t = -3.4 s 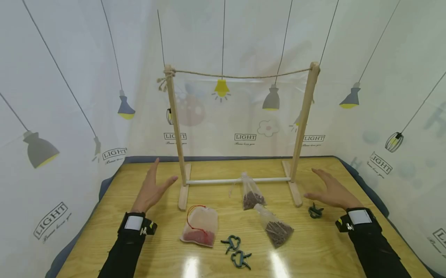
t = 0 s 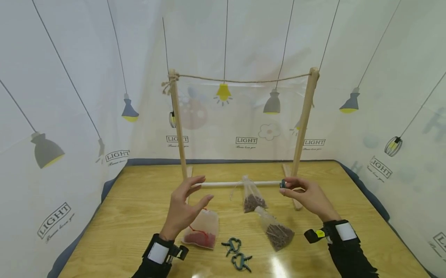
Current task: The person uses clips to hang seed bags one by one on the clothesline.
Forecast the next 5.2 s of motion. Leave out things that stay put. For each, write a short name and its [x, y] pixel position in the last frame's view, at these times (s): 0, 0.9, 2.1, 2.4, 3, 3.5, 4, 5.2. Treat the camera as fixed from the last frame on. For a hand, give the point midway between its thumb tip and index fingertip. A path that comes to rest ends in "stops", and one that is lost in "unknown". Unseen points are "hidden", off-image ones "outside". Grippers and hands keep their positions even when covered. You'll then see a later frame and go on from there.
dark green plastic clip: [283, 185] [259, 176] [243, 184] [242, 184] [239, 181] [237, 179] [238, 179] [249, 170]
left hand: [210, 185] [235, 184] [244, 186] [243, 185] [236, 178] [233, 176] [233, 177] [204, 167]
right hand: [280, 183] [258, 175] [243, 182] [243, 182] [244, 177] [245, 177] [245, 177] [256, 170]

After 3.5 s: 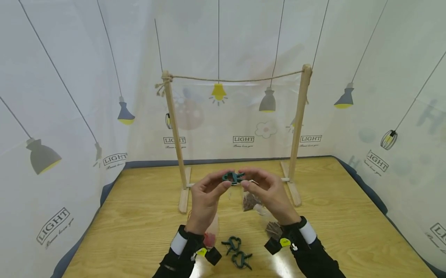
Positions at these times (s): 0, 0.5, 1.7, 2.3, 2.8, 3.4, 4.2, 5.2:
dark green plastic clip: [233, 178] [234, 177] [245, 169] [258, 168] [263, 169] [264, 170] [263, 171] [266, 151]
red seed bag with red drawstring: [210, 232] [210, 232] [210, 232] [210, 232] [210, 232] [197, 226] [202, 221] [200, 188]
left hand: [230, 175] [229, 175] [201, 167] [196, 184] [194, 204] [197, 216] [205, 209] [205, 174]
right hand: [242, 176] [241, 175] [253, 168] [265, 168] [270, 169] [270, 170] [271, 169] [274, 149]

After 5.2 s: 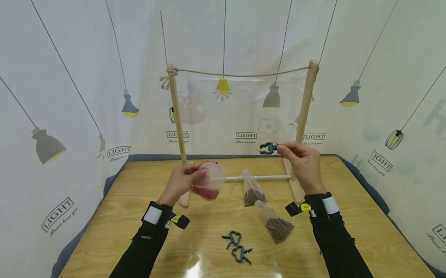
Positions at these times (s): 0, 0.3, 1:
dark green plastic clip: [269, 148] [267, 137] [259, 103]
red seed bag with red drawstring: [208, 181] [206, 167] [205, 143]
left hand: [208, 170] [206, 156] [206, 132]
right hand: [277, 146] [275, 135] [267, 100]

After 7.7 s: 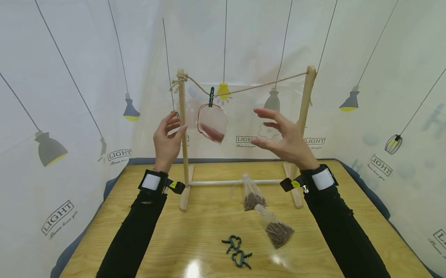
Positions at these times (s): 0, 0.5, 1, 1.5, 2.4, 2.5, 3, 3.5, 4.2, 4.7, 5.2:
dark green plastic clip: [241, 259] [241, 259] [241, 259] [241, 259] [241, 259] [241, 259] [241, 259] [239, 256] [239, 246] [241, 224] [248, 201]
right hand: [253, 127] [258, 147] [254, 164] [249, 188] [246, 233] [247, 237] [250, 247] [249, 248] [248, 236] [251, 217] [257, 196]

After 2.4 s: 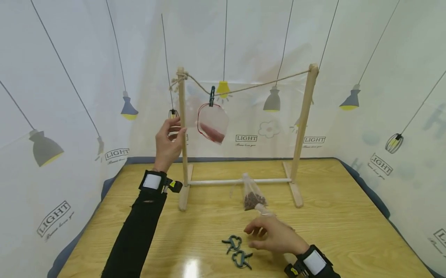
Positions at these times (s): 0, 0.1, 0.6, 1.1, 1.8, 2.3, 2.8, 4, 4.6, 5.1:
dark green plastic clip: [242, 259] [242, 259] [242, 259] [240, 257] [240, 247] [242, 225] [249, 202] [243, 179] [242, 182] [240, 177]
left hand: [187, 124] [187, 124] [187, 124] [186, 124] [187, 124] [186, 123] [184, 122] [223, 164] [238, 181] [237, 178]
right hand: [246, 233] [247, 237] [251, 247] [250, 248] [248, 236] [251, 217] [258, 196] [256, 174] [252, 176] [247, 173]

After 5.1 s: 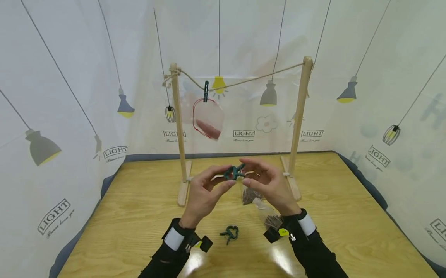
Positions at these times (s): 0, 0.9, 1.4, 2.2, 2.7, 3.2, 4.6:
dark green plastic clip: [234, 172] [236, 170] [255, 159] [285, 151] [292, 153] [295, 154] [293, 121]
mesh bag of brown seeds: [271, 221] [271, 221] [271, 221] [271, 221] [277, 224] [278, 224] [253, 157]
left hand: [232, 173] [233, 173] [235, 177] [258, 204] [266, 209] [267, 210] [246, 143]
right hand: [243, 168] [245, 166] [263, 156] [292, 148] [300, 149] [303, 151] [302, 118]

